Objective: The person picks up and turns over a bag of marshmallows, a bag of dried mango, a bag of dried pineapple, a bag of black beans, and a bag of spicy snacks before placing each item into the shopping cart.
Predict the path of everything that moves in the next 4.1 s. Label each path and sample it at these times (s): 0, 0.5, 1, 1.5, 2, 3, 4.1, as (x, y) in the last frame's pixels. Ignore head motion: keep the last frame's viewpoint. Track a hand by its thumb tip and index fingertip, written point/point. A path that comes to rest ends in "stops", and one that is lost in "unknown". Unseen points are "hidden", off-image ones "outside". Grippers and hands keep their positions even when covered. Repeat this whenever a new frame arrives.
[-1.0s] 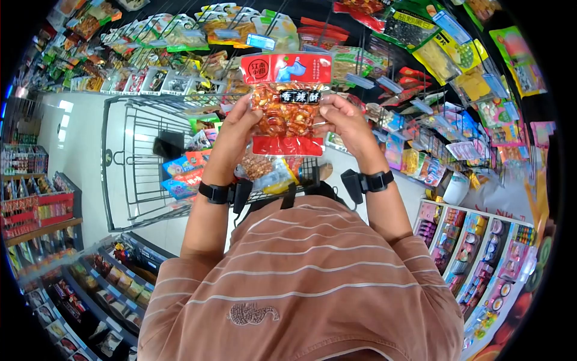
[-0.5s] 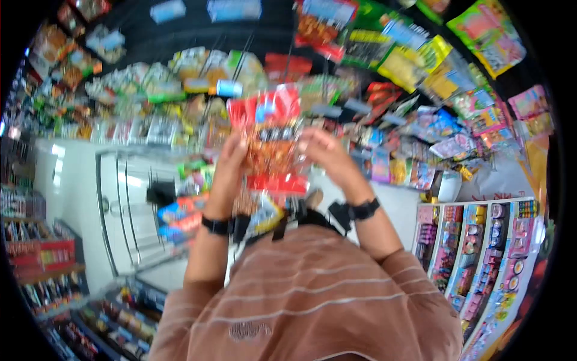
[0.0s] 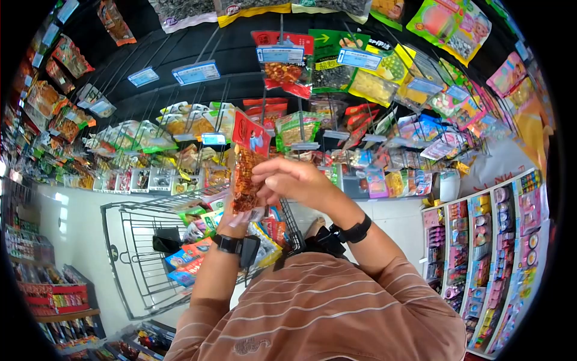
red bag of spicy snacks: (247, 167) (237, 149) (240, 146) (270, 136) (267, 130) (279, 106) (282, 80)
blue and white price tag holder: (280, 54) (280, 54) (280, 54) (280, 54) (283, 55) (280, 40) (280, 56)
left hand: (234, 173)/(259, 169) (253, 146)/(278, 142) (248, 145)/(282, 143) (243, 132)/(252, 127) (242, 127)/(244, 125) (256, 101)/(257, 99) (262, 71)/(259, 71)
right hand: (270, 179)/(257, 172) (291, 128)/(279, 128) (309, 81)/(310, 65) (308, 64)/(300, 56) (308, 66)/(305, 53) (323, 46)/(309, 36) (322, 71)/(309, 63)

